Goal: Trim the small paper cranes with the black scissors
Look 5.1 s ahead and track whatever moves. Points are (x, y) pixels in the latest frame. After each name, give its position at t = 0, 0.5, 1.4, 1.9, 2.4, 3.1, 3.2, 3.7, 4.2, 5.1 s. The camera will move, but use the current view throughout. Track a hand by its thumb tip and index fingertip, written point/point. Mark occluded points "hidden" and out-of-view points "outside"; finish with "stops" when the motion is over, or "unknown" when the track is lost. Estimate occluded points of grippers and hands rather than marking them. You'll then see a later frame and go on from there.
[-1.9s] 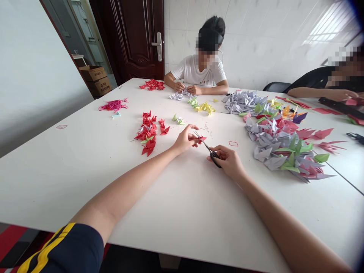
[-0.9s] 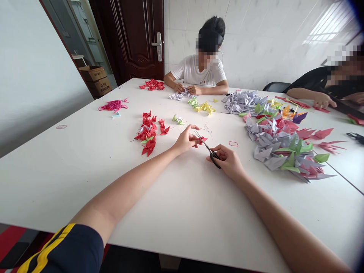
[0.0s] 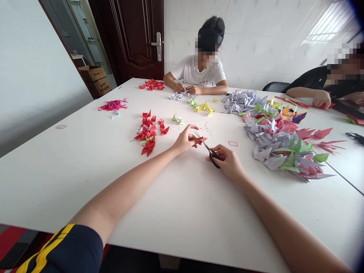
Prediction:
black-handled scissors: (210, 152) (211, 153) (210, 153) (210, 152) (210, 152) (215, 148) (217, 149) (218, 150) (216, 152) (215, 152)
small red paper crane: (201, 140) (201, 141) (201, 140) (202, 140) (200, 140) (195, 136) stops
left hand: (203, 141)/(198, 131) (205, 141)/(199, 131) (204, 142)/(199, 131) (204, 141)/(199, 132) (203, 140)/(197, 131) (199, 135)/(197, 134) (197, 134)/(195, 133) (195, 132)/(193, 131) (195, 133)/(194, 133) (193, 134)/(194, 133)
right hand: (206, 158)/(211, 155) (206, 158)/(211, 155) (205, 158)/(211, 155) (206, 158)/(211, 154) (206, 157)/(212, 154) (214, 156)/(217, 150) (217, 156)/(218, 151) (218, 157)/(221, 152) (217, 158)/(218, 154) (216, 158)/(217, 154)

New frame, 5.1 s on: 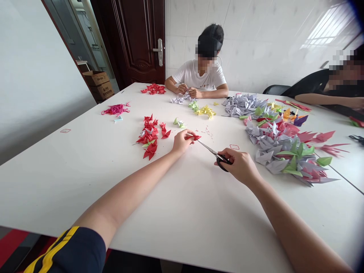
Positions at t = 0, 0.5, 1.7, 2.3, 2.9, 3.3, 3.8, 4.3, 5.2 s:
black-handled scissors: (217, 155) (218, 155) (218, 155) (218, 155) (218, 155) (218, 155) (220, 154) (220, 155) (222, 132)
small red paper crane: (195, 137) (196, 138) (195, 138) (195, 137) (196, 138) (196, 136) (195, 136) (195, 136) (209, 119)
right hand: (218, 161)/(219, 157) (219, 162)/(219, 156) (217, 161)/(220, 157) (218, 161)/(219, 157) (219, 162)/(219, 157) (215, 161)/(219, 157) (217, 161)/(221, 157) (217, 162)/(221, 157) (216, 134)/(222, 134)

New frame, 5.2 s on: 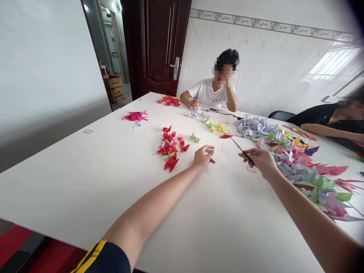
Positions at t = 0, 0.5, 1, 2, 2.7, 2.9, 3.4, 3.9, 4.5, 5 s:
black-handled scissors: (243, 152) (224, 149) (206, 149) (208, 151) (210, 151) (207, 150) (230, 158) (228, 173) (225, 176) (226, 179)
small red paper crane: (225, 136) (219, 132) stops
small red paper crane: (185, 148) (185, 148) (185, 148) (187, 147) (189, 147) (186, 149) (205, 142) (204, 152) (199, 157) (199, 158)
left hand: (214, 151)/(215, 149) (214, 155)/(216, 154) (215, 158)/(217, 158) (215, 159)/(219, 160) (215, 159)/(219, 159) (216, 159)/(219, 159) (214, 159)/(218, 158) (206, 145)/(206, 146) (208, 155)/(207, 157) (206, 153)/(206, 158)
right hand: (238, 154)/(242, 154) (219, 151)/(224, 148) (208, 152)/(209, 151) (210, 154)/(210, 153) (211, 154)/(212, 152) (208, 155)/(210, 153) (227, 162)/(228, 158) (226, 178)/(227, 174) (227, 183)/(226, 178) (227, 185)/(226, 180)

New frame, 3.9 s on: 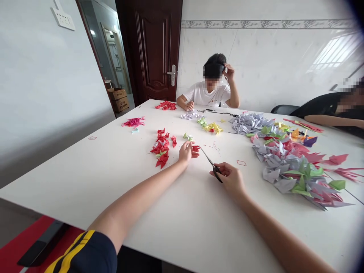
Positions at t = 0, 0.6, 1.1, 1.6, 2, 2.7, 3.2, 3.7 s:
small red paper crane: (195, 150) (190, 154) stops
left hand: (193, 143)/(194, 143) (193, 151)/(194, 153) (191, 149)/(193, 154) (192, 152)/(194, 153) (193, 152)/(193, 151) (194, 156)/(197, 154) (194, 152)/(196, 153) (193, 153)/(195, 151)

